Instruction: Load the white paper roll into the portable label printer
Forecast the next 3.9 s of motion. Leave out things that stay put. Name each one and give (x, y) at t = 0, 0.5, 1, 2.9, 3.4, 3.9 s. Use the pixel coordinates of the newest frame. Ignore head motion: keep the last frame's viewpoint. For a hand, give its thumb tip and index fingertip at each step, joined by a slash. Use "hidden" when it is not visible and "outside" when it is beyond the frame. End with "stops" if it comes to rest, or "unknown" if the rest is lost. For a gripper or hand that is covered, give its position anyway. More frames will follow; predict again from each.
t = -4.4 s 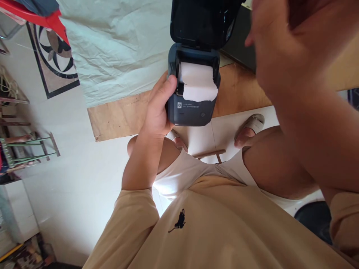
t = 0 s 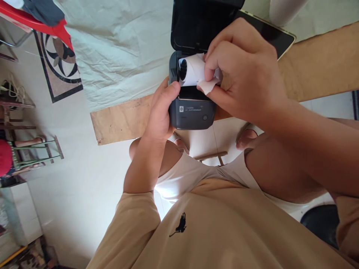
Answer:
white paper roll: (196, 70) (196, 79) (196, 90) (189, 107) (191, 105) (196, 85)
left hand: (155, 74)/(187, 83) (155, 74)/(188, 81) (189, 97)/(184, 69) (161, 73)/(187, 70) (168, 76)/(175, 81) (169, 72)/(189, 72)
right hand: (211, 78)/(211, 75) (213, 84)/(207, 78) (237, 54)/(230, 6) (203, 86)/(196, 57) (203, 101)/(201, 61) unknown

